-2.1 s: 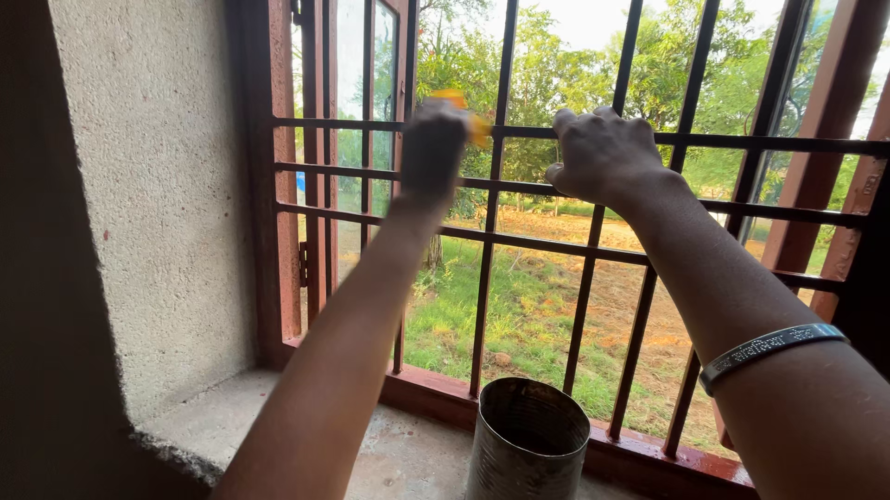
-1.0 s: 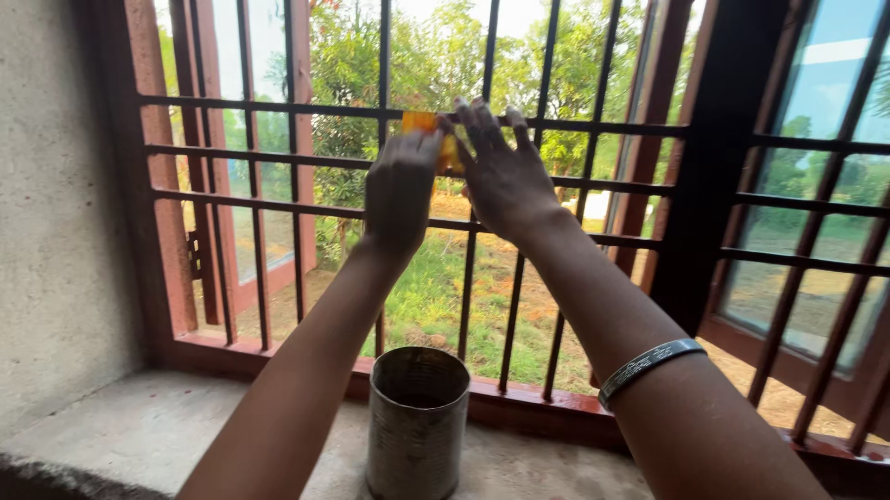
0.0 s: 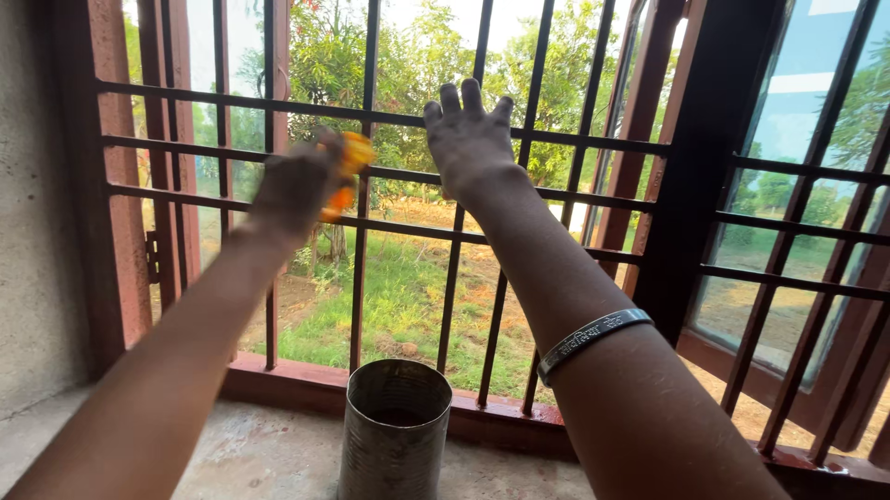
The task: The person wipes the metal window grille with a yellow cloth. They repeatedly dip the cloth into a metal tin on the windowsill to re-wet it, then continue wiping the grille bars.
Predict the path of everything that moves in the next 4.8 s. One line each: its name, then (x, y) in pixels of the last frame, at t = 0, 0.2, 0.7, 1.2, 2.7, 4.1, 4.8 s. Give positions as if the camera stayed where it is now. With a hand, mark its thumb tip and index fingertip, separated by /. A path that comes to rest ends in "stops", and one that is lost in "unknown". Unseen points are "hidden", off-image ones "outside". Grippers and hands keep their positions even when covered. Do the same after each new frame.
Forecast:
yellow cloth: (346, 169) (375, 170) (360, 167) (354, 165) (344, 163) (301, 143) (311, 148)
left hand: (352, 182)/(328, 138) (371, 169)/(372, 156) (347, 171)/(348, 159) (344, 163)/(340, 153) (342, 158)/(334, 149) (284, 176)/(285, 156) (305, 177)/(307, 151)
right hand: (463, 188)/(435, 100) (458, 190)/(435, 98) (457, 184)/(436, 93) (452, 191)/(441, 104) (445, 193)/(438, 103) (449, 188)/(436, 104) (450, 186)/(436, 100)

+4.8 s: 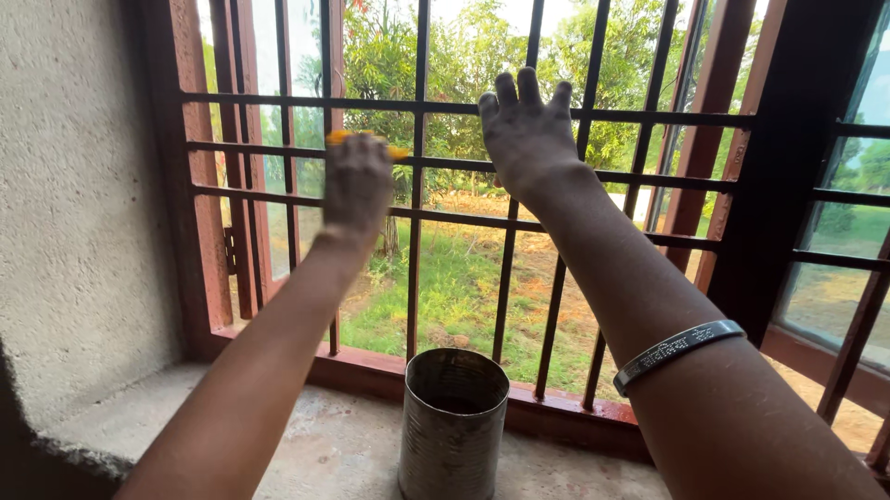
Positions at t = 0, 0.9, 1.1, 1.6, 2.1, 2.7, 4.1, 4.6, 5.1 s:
yellow cloth: (367, 144) (473, 343) (469, 368) (458, 377) hidden hidden (467, 359) (430, 358) (449, 367)
left hand: (362, 173)/(364, 148) (479, 364)/(430, 283) (466, 396)/(464, 325) (465, 352)/(444, 338) (433, 352)/(443, 351) (428, 347)/(437, 345) (460, 345)/(449, 323) (426, 368)/(409, 340) (438, 356)/(433, 342)
right hand: (505, 175)/(490, 89) (471, 306)/(473, 316) (478, 361)/(473, 352) (470, 395)/(464, 387) (456, 387)/(455, 375) (451, 420)/(459, 413) (455, 297)/(437, 326) (428, 331)/(452, 362) (435, 319)/(431, 345)

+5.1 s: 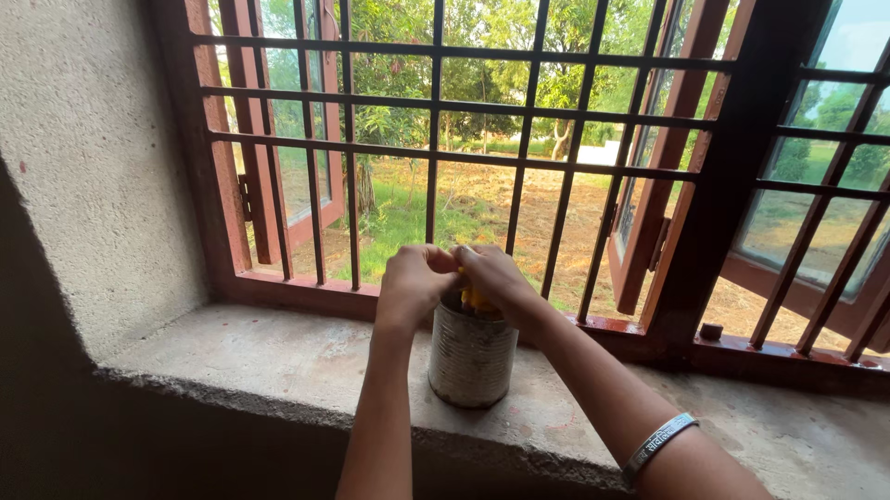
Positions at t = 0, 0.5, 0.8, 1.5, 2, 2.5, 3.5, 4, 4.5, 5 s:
yellow cloth: (470, 287) (473, 288) (466, 268) (550, 42) (560, 124) (515, 95) (464, 120) (461, 121) (465, 118) (477, 119)
left hand: (461, 277)/(455, 267) (464, 283)/(444, 276) (459, 277)/(450, 260) (529, 69)/(537, 39) (542, 116)/(554, 91) (499, 97)/(499, 89) (444, 104)/(451, 88) (455, 98)/(455, 82) (455, 100)/(457, 81) (467, 105)/(474, 77)
right hand: (457, 246)/(452, 270) (457, 242)/(468, 288) (462, 232)/(459, 269) (577, 118)/(610, 66) (610, 113)/(616, 116) (594, 129)/(613, 126) (588, 138)/(604, 121) stops

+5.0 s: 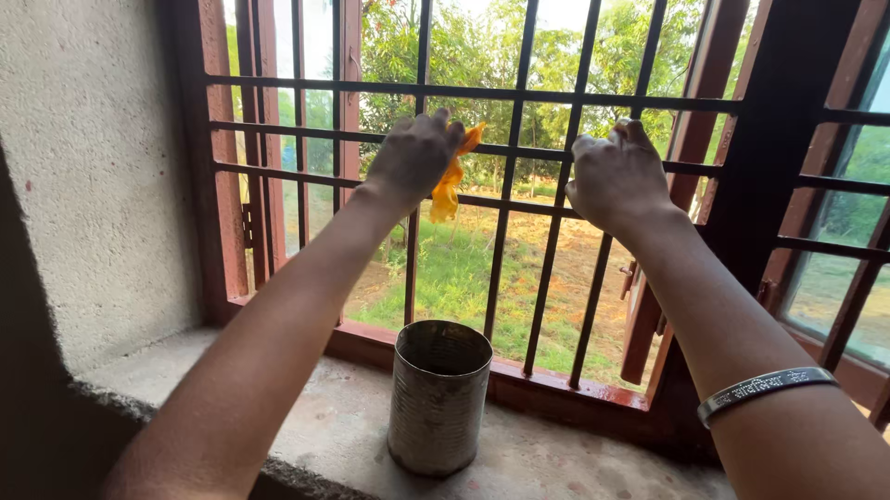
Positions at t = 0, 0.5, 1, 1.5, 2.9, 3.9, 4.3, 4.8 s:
yellow cloth: (453, 167) (438, 166) (440, 163) (466, 170) (499, 140) (513, 149) (437, 144) (511, 134)
left hand: (444, 153)/(450, 126) (435, 155)/(438, 135) (437, 154)/(434, 129) (465, 152)/(473, 129) (517, 154)/(502, 136) (491, 152)/(494, 135) (414, 153)/(432, 131) (522, 147)/(509, 134)
right hand: (572, 188)/(589, 172) (569, 189)/(585, 173) (569, 191)/(585, 172) (572, 190)/(585, 168) (570, 189)/(585, 167) (571, 186)/(585, 165) (572, 189)/(587, 169) (555, 220)/(561, 131)

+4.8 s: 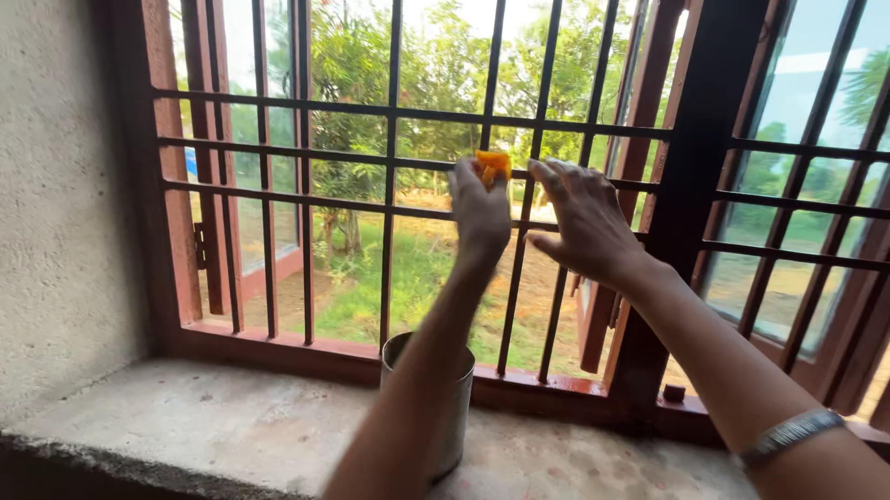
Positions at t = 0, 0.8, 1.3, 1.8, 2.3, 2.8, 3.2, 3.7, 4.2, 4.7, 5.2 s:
yellow cloth: (491, 167) (479, 228) (473, 246) (470, 250) (476, 189) (517, 188) (593, 186) (541, 183) (559, 182) (610, 229) (629, 240)
left hand: (501, 179)/(489, 166) (470, 234)/(493, 222) (482, 253)/(462, 240) (487, 249)/(483, 240) (490, 246)/(490, 245) (549, 271)/(520, 266) (564, 304)/(513, 255) (577, 309)/(520, 260) (584, 312)/(522, 259) (580, 309)/(519, 260) (577, 308)/(519, 258)
right hand: (531, 244)/(535, 166) (479, 247)/(462, 225) (478, 252)/(460, 232) (472, 264)/(464, 253) (490, 195)/(479, 180) (522, 191)/(525, 178) (595, 196)/(600, 172) (541, 187)/(550, 177) (558, 186)/(574, 182) (603, 238)/(619, 221) (624, 247)/(639, 231)

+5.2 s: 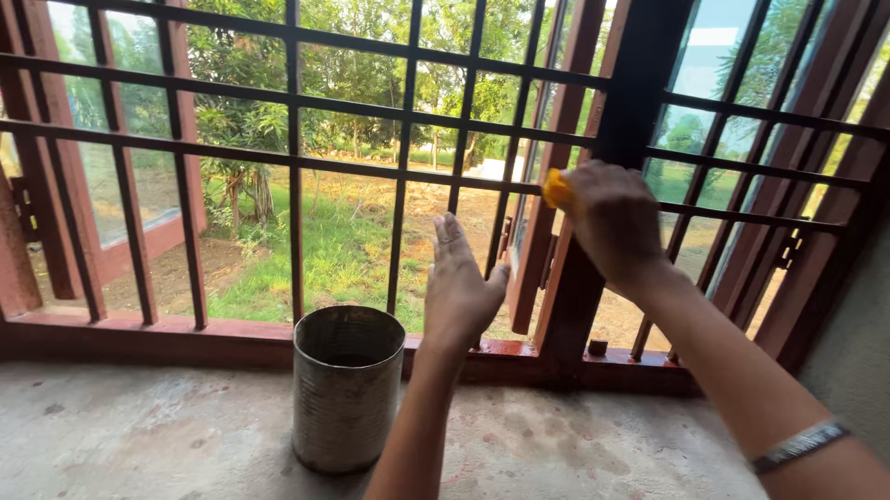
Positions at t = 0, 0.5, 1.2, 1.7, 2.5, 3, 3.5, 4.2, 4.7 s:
yellow cloth: (559, 189) (520, 183) (459, 172) (381, 178) (399, 176) (339, 168) (340, 154) (367, 173) (404, 182)
left hand: (507, 264)/(444, 213) (503, 266)/(441, 213) (495, 259)/(439, 221) (470, 232)/(405, 193) (392, 179)/(379, 166) (339, 174)/(325, 162) (337, 169)/(340, 174) (357, 171)/(354, 161) (387, 166)/(380, 165)
right hand: (554, 196)/(569, 178) (522, 190)/(533, 179) (456, 184)/(468, 171) (369, 196)/(372, 180) (467, 177)/(496, 166) (490, 204)/(496, 173) stops

